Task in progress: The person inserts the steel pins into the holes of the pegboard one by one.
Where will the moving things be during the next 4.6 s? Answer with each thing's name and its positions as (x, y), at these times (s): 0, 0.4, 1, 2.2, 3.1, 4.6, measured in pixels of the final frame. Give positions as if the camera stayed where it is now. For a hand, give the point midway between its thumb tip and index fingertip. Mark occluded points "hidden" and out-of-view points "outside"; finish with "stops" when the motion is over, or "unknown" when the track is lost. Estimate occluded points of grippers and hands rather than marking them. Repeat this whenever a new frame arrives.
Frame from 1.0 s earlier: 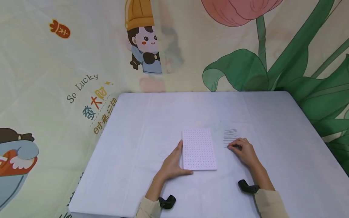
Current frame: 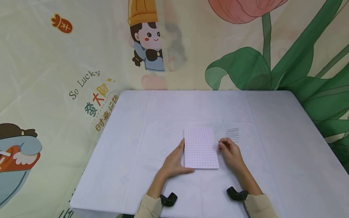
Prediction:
thin steel pin: (219, 148) (210, 150) (196, 151) (186, 153) stops
right hand: (219, 144) (210, 145) (196, 148) (186, 153) (190, 150) (230, 144)

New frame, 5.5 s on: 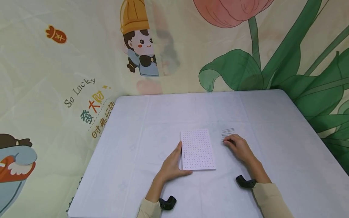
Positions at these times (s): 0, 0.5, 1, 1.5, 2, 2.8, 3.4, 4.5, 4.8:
thin steel pin: (224, 142) (204, 146) (185, 151) (184, 153) stops
right hand: (224, 142) (204, 142) (185, 149) (183, 151) (182, 152) (184, 150) (219, 137) (225, 141) (225, 141)

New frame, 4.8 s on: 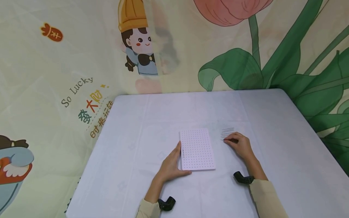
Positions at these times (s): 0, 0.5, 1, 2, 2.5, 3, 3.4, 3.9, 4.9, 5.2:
thin steel pin: (225, 140) (225, 141) (219, 138) (183, 149) stops
right hand: (225, 141) (224, 141) (219, 137) (184, 147) (181, 149) (181, 150) (182, 150) (189, 144) (226, 137) (227, 137)

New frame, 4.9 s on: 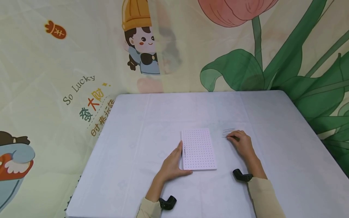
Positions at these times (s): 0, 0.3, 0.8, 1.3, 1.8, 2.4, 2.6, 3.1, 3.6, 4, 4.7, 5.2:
thin steel pin: (227, 137) (228, 137) (228, 136) (227, 138) (227, 136) (212, 140) (199, 143) (185, 148) stops
right hand: (227, 138) (229, 138) (229, 138) (228, 139) (227, 136) (212, 136) (199, 139) (185, 145) (183, 147) (183, 147) (184, 147) (195, 139)

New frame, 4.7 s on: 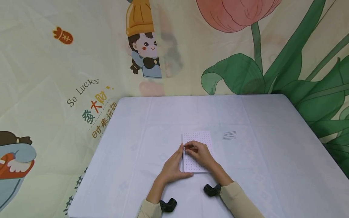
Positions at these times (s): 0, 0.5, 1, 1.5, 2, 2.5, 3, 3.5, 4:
right hand: (185, 149) (196, 141) (227, 136) (229, 138) (230, 138) (230, 140) (228, 141) stops

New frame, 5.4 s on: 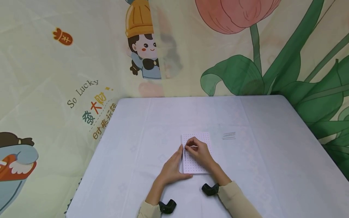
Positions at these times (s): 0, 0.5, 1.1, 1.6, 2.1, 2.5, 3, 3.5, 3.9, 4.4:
right hand: (186, 146) (184, 148) (183, 149) (183, 149) (183, 147) (196, 141) (227, 136) (229, 138) (228, 142) (227, 143)

